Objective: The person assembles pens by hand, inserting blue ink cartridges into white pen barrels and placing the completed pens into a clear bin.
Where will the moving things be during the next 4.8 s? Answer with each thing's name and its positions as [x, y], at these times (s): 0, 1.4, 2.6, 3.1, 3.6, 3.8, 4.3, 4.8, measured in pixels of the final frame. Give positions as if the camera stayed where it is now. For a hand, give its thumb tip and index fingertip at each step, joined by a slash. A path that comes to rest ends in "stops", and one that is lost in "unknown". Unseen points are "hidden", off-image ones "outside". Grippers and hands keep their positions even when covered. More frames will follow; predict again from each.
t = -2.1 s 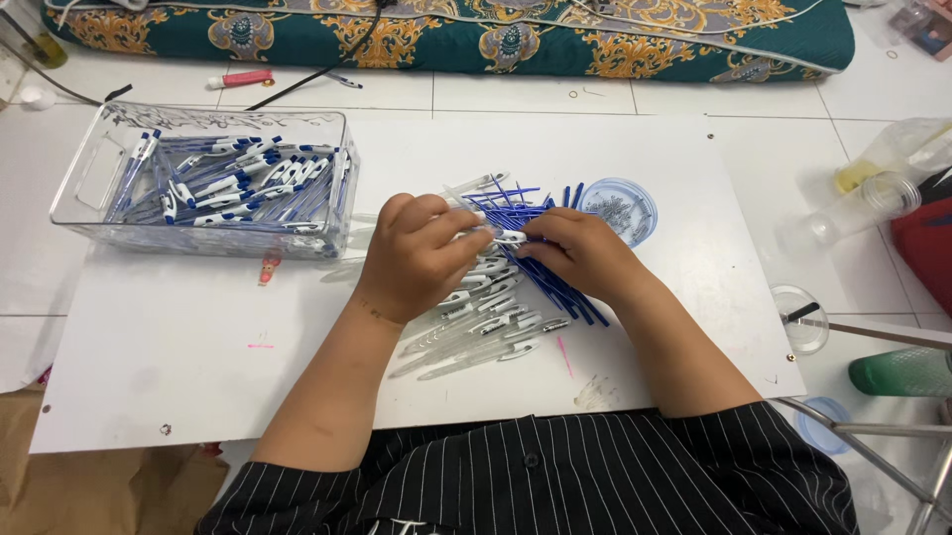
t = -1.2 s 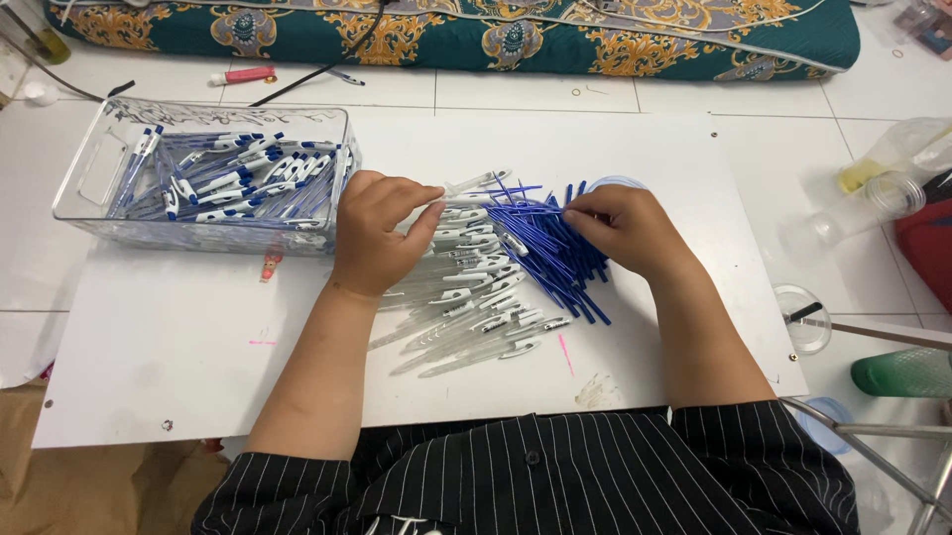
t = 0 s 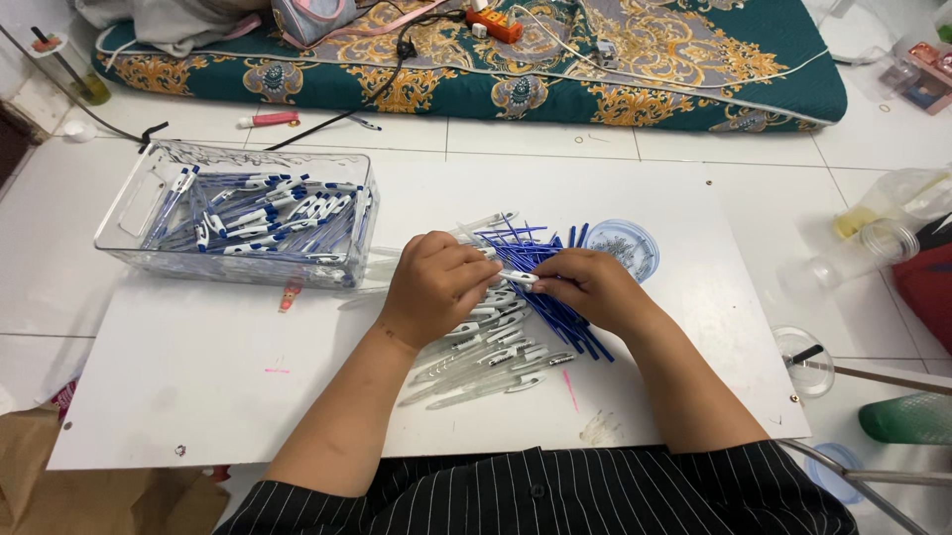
clear pen barrel with white clip: hidden [404, 243] [530, 268] [515, 261] stops
left hand: [495, 275]/[497, 270] [422, 231]/[423, 226] [517, 283]/[542, 234] [498, 268]/[504, 252] [490, 263]/[496, 252] [487, 260]/[493, 251] stops
right hand: [537, 282]/[529, 269] [625, 252]/[622, 240] [555, 263]/[550, 253] [557, 255]/[552, 252] [569, 243]/[570, 273] [574, 235]/[577, 274] [563, 238]/[558, 254] [568, 238]/[562, 247]

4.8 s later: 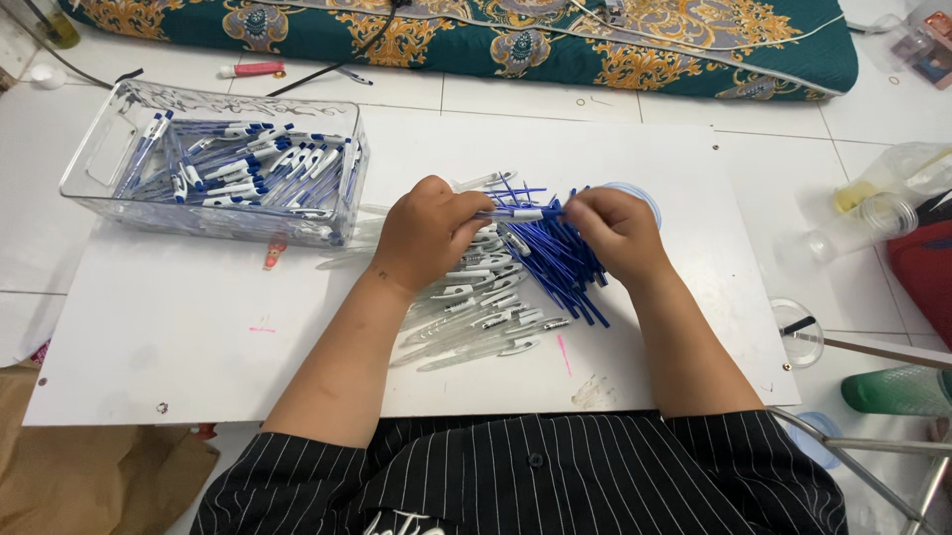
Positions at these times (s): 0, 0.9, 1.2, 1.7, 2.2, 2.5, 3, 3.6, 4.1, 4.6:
clear pen barrel with white clip: [513, 214] [514, 214] [513, 212] [511, 208] [514, 214] [519, 217] [522, 218] [497, 198] [514, 223] [491, 203]
dark blue pen plunger tube: hidden hidden hidden hidden hidden hidden [561, 218] [578, 199] [561, 219] hidden
left hand: [481, 216]/[485, 211] [485, 219]/[491, 212] [488, 216]/[489, 209] [486, 216]/[485, 209] [488, 216]/[491, 209] [492, 220]/[495, 214] [490, 218]/[495, 212] [472, 205]/[474, 197] [488, 217]/[492, 216] [465, 199]/[471, 196]
right hand: [570, 198]/[564, 208] [570, 196]/[561, 218] [566, 201]/[564, 209] [572, 211]/[570, 201] [564, 206]/[563, 210] [558, 203]/[556, 218] [570, 191]/[567, 236] [604, 180]/[599, 215] [548, 239]/[547, 215] [588, 218]/[582, 211]

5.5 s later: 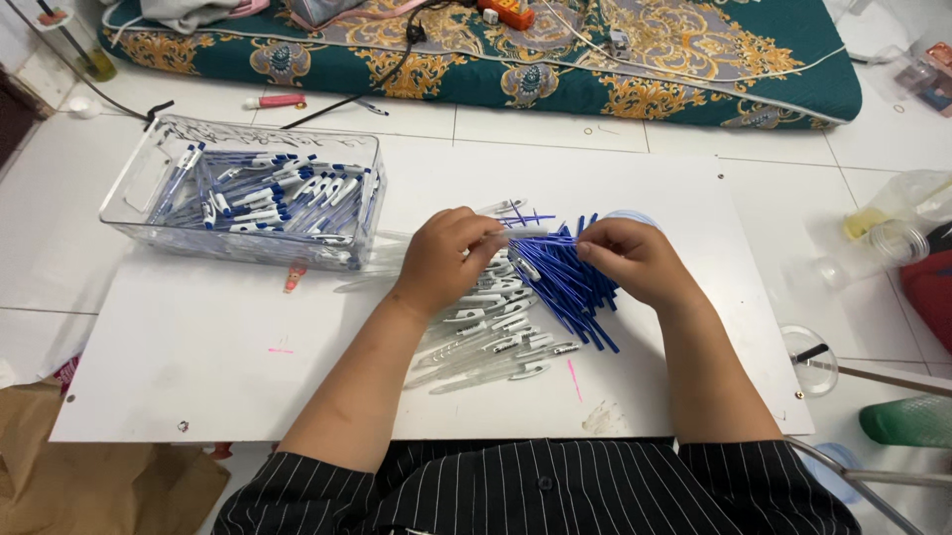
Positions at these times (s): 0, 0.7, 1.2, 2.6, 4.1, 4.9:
clear pen barrel with white clip: hidden hidden hidden [321, 169] [535, 237] [526, 235]
left hand: [504, 237]/[504, 229] [511, 240]/[506, 250] [492, 237]/[505, 213] [317, 172]/[322, 166] [520, 248]/[522, 240] [508, 240]/[512, 236]
right hand: [581, 245]/[577, 241] [557, 263]/[559, 236] [597, 228]/[595, 217] [654, 223]/[656, 214] [577, 233]/[575, 224] [618, 215]/[608, 216]

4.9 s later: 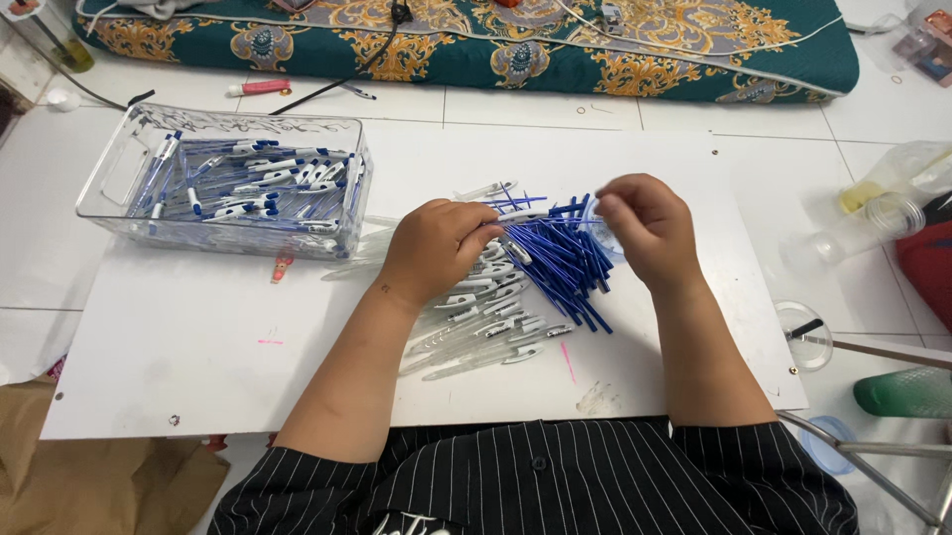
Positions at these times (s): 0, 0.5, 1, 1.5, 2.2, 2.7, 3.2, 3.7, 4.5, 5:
clear pen barrel with white clip: [515, 217] [522, 220] [504, 209] [521, 235] [524, 244] [491, 200] [511, 245] [523, 256] [462, 233] hidden
thin blue ink cartridge: hidden hidden hidden hidden [544, 252] [548, 212] [531, 222] [523, 224] hidden hidden
dark blue pen plunger tube: [562, 210] [563, 213] [584, 200] [566, 219] hidden hidden hidden hidden hidden hidden
left hand: [496, 223]/[500, 219] [503, 225]/[505, 223] [488, 216]/[488, 215] [503, 231]/[505, 227] [499, 231]/[510, 235] [462, 202]/[474, 194] [490, 223]/[502, 206] [511, 235]/[511, 238] [444, 243]/[446, 231] [409, 212]/[412, 193]
right hand: [608, 194]/[599, 195] [579, 212]/[574, 203] [616, 202]/[612, 190] [559, 246]/[553, 217] [546, 260]/[537, 241] [585, 223]/[579, 207] [569, 234]/[565, 217] [551, 251]/[551, 222] [638, 220]/[636, 206] [639, 202]/[642, 196]

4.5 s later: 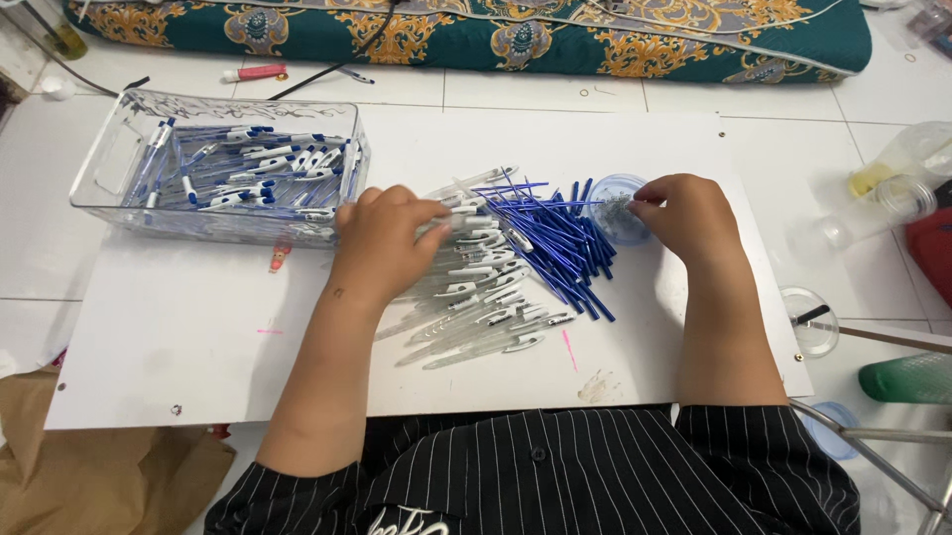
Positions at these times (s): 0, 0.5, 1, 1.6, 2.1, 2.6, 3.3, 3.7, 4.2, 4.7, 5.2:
clear pen barrel with white clip: hidden hidden [304, 146] [510, 208] [509, 218] [500, 223] [496, 212] [492, 217] [508, 237] [486, 211] [469, 193]
thin blue ink cartridge: hidden hidden hidden hidden hidden hidden hidden hidden hidden [535, 215] [552, 194]
dark blue pen plunger tube: hidden hidden hidden hidden hidden [546, 216] [551, 204] [566, 224] hidden hidden hidden
left hand: [442, 231]/[445, 219] [407, 200]/[409, 181] [288, 156]/[294, 146] [492, 223]/[504, 201] [494, 230]/[501, 213] [484, 233]/[494, 216] [474, 223]/[483, 207] [474, 227]/[479, 216] [479, 226]/[493, 230] [456, 203]/[471, 205] [441, 196]/[458, 187]
right hand: [641, 207]/[640, 192] [642, 187]/[645, 182] [632, 186]/[631, 178] [557, 200]/[547, 190] [545, 208]/[538, 216] [564, 196]/[559, 230] [563, 208]/[556, 197] [581, 233]/[574, 212] [529, 247]/[521, 236] [562, 223]/[556, 211] [604, 206]/[594, 200]

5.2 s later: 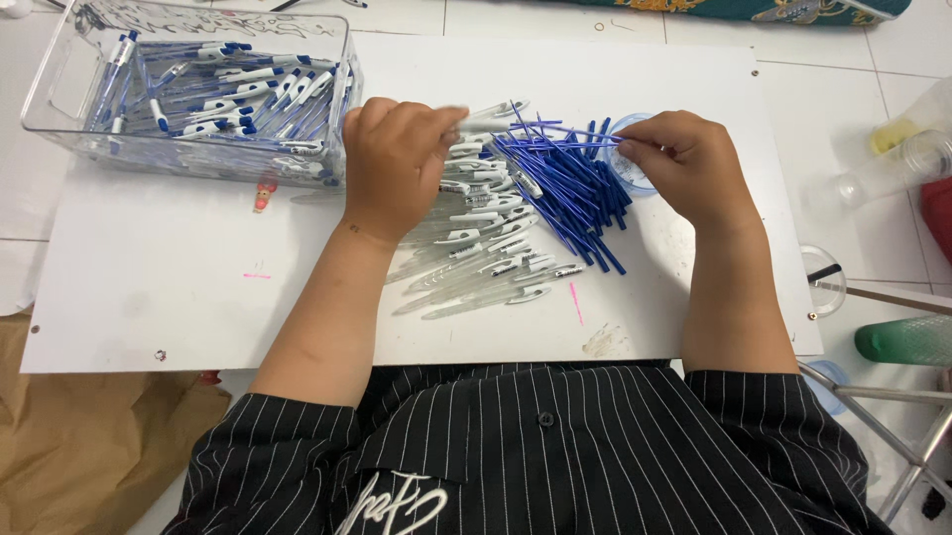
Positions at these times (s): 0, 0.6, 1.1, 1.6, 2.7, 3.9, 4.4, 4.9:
clear pen barrel with white clip: [476, 126] [483, 147] [538, 201] [476, 164] hidden hidden hidden hidden
thin blue ink cartridge: [568, 132] [554, 147] hidden hidden hidden hidden hidden hidden
left hand: [445, 129]/[465, 118] [461, 141]/[462, 152] [523, 193]/[518, 191] [463, 162]/[460, 143] [310, 126]/[286, 114] [503, 155]/[521, 147] [505, 153]/[518, 147] [490, 153]/[500, 144]
right hand: [625, 148]/[615, 140] [599, 169]/[595, 153] [537, 194]/[529, 173] [659, 134]/[657, 132] [660, 134]/[655, 125] [586, 146]/[579, 143] [596, 138]/[591, 179] [601, 122]/[594, 172]

